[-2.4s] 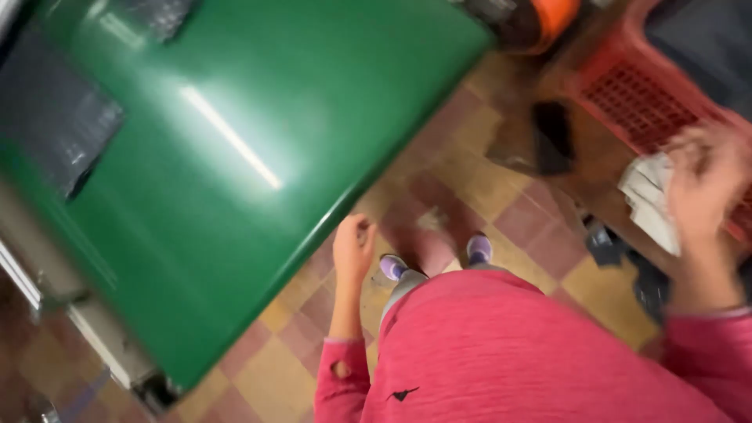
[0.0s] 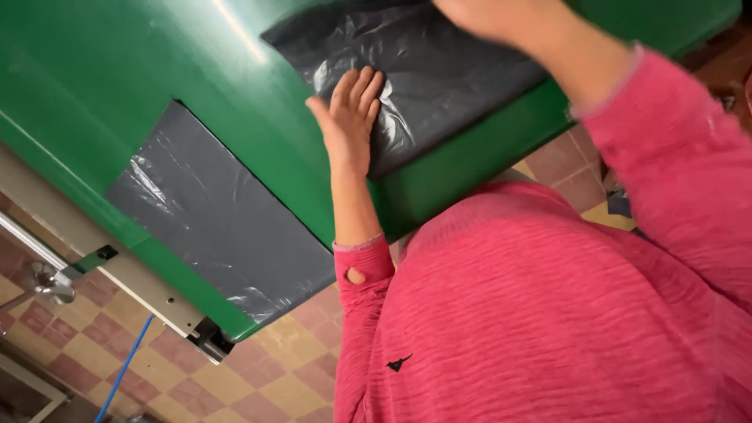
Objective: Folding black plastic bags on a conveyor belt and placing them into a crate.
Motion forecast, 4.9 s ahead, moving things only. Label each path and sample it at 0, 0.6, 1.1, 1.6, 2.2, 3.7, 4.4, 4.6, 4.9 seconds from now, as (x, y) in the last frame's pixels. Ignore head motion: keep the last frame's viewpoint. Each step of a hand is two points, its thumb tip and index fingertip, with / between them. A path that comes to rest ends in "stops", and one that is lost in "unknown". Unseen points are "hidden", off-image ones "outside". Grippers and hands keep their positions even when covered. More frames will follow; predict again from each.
black plastic bag: (417, 82) (413, 53) (424, 40) (422, 57) stops
black plastic bag: (217, 214) (217, 214) (217, 214) (217, 214) (232, 214) (175, 160) (203, 185) (222, 199) (229, 166)
left hand: (311, 95)/(354, 69) (396, 127)/(370, 104) (366, 45)/(391, 80) (395, 71)/(361, 77) (252, 262)/(254, 258) (150, 167)/(187, 146) (243, 232)/(238, 230) (247, 210)/(255, 209) (207, 172)/(211, 179)
right hand: (468, 23)/(456, 14) (497, 54)/(479, 37) (445, 113)/(440, 111) (515, 74)/(528, 50) (345, 195)/(346, 186) (223, 109)/(211, 106) (267, 212)/(242, 206) (284, 219)/(266, 216) (277, 154)/(269, 153)

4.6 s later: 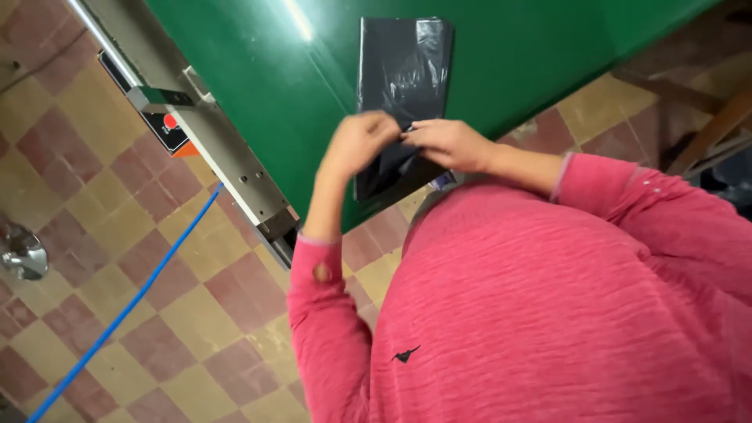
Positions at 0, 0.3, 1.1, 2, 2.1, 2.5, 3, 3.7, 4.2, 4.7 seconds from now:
black plastic bag: (403, 96) (399, 67) outside outside outside outside outside outside hidden hidden
black plastic bag: hidden hidden hidden hidden hidden hidden hidden outside outside (647, 226)
left hand: (386, 130)/(390, 133) (351, 80)/(348, 91) outside outside outside outside outside outside (624, 240)/(626, 216) (503, 289)/(500, 276)
right hand: (420, 152)/(405, 143) (431, 81)/(422, 77) outside outside outside outside outside outside outside (624, 247)/(620, 243)

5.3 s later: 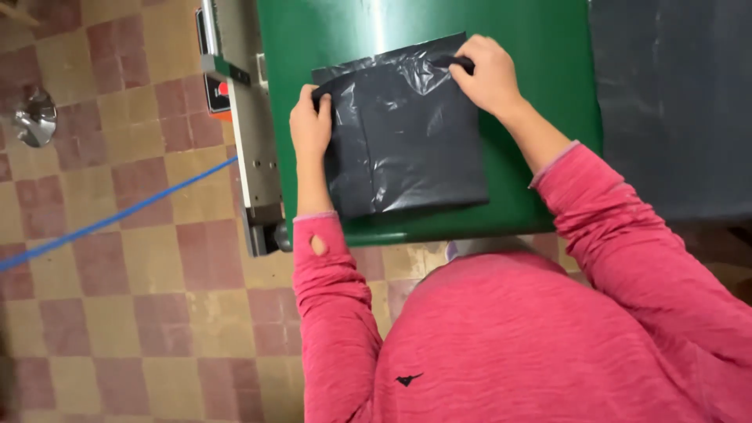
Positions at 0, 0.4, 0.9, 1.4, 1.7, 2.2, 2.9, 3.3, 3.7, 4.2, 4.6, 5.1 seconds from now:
black plastic bag: (402, 132) (394, 132) (395, 139) (402, 137) (396, 142) (406, 143) (443, 158) (451, 166) (483, 165) (520, 169) (537, 159) (537, 159)
black plastic bag: (676, 106) (676, 106) (676, 106) (676, 106) (676, 106) (676, 106) (676, 106) (676, 106) (676, 106) (676, 106) (635, 59) (684, 28)
left hand: (325, 93)/(318, 90) (313, 125)/(293, 118) (347, 209)/(328, 197) (346, 208)/(331, 197) (347, 211)/(332, 200) (383, 188)/(372, 169) (317, 148)/(348, 130) (385, 214)/(380, 204) (435, 150)/(441, 168) (485, 173)/(473, 155) (650, 178)/(680, 163) (657, 15)/(649, 11)
right hand: (453, 66)/(459, 60) (444, 74)/(458, 36) (500, 156)/(510, 130) (509, 176)/(506, 160) (501, 201)/(491, 184) (482, 118)/(490, 100) (500, 167)/(498, 164) (500, 184)/(497, 178) (474, 199)/(479, 196) (580, 209)/(560, 210) (698, 191)/(671, 164) outside

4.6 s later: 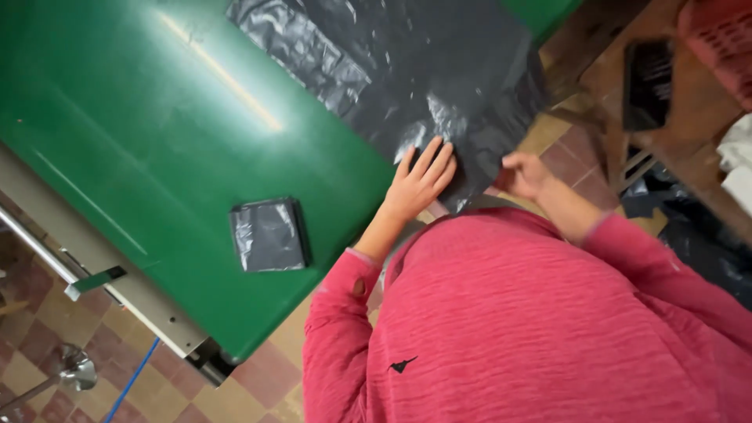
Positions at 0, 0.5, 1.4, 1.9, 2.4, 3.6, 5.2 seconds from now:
black plastic bag: (268, 235) (268, 235) (268, 235) (268, 235) (268, 235) (283, 234) hidden
black plastic bag: (411, 76) (424, 41) (423, 46) (406, 42) (418, 72) (323, 187) hidden
left hand: (442, 174)/(453, 154) (349, 62)/(347, 59) (315, 75)/(353, 44) (388, 121)/(375, 106) (355, 64)/(378, 99) (286, 200)/(260, 198) (356, 219)/(338, 212)
right hand: (508, 160)/(482, 145) outside outside (453, 71)/(434, 54) (451, 94)/(444, 87) (324, 205)/(322, 184) (745, 187)/(688, 173)

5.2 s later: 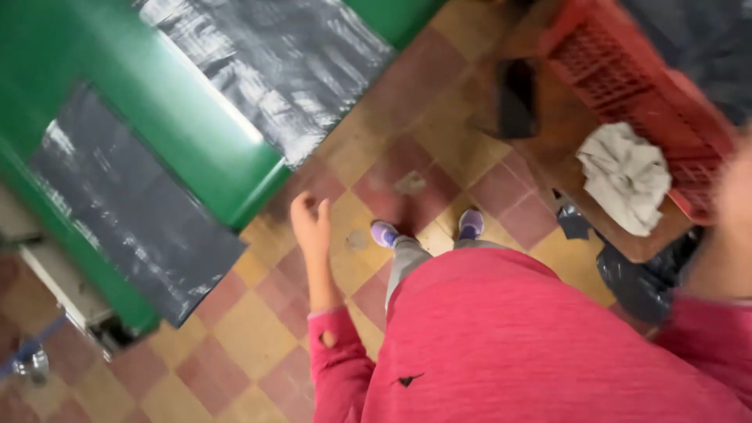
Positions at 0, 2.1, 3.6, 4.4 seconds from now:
black plastic bag: (270, 65) (277, 119) (303, 137) (330, 125)
left hand: (325, 204)/(307, 197) (221, 133)/(236, 119) (255, 147)/(245, 154) (202, 345)/(199, 344)

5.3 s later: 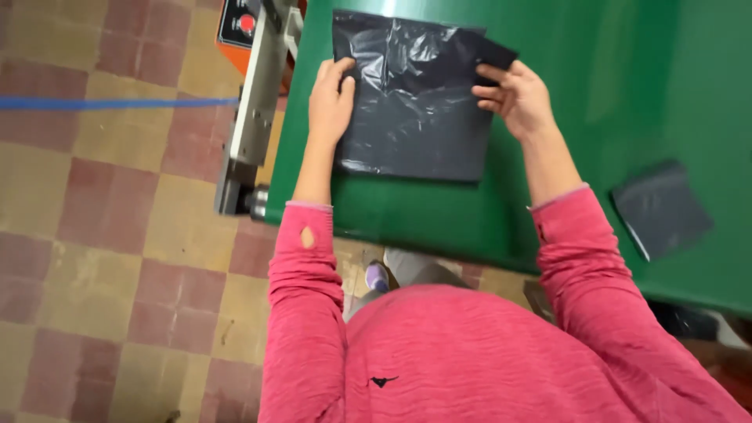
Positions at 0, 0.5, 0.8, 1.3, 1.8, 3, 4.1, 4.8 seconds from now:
black plastic bag: (662, 211) (662, 211) (662, 211) (662, 211) (662, 211) hidden outside hidden
black plastic bag: (411, 100) (402, 113) (400, 95) (422, 94) (456, 118) (737, 98) outside hidden
left hand: (347, 80)/(350, 68) (356, 91)/(344, 60) (345, 69)/(364, 76) (365, 116)/(346, 85) (423, 171)/(419, 166) (725, 58)/(711, 45) outside (705, 247)/(709, 235)
right hand: (505, 79)/(497, 67) (449, 67)/(455, 45) (447, 66)/(448, 46) (476, 123)/(475, 118) (434, 176)/(425, 163) (748, 101)/outside outside unknown

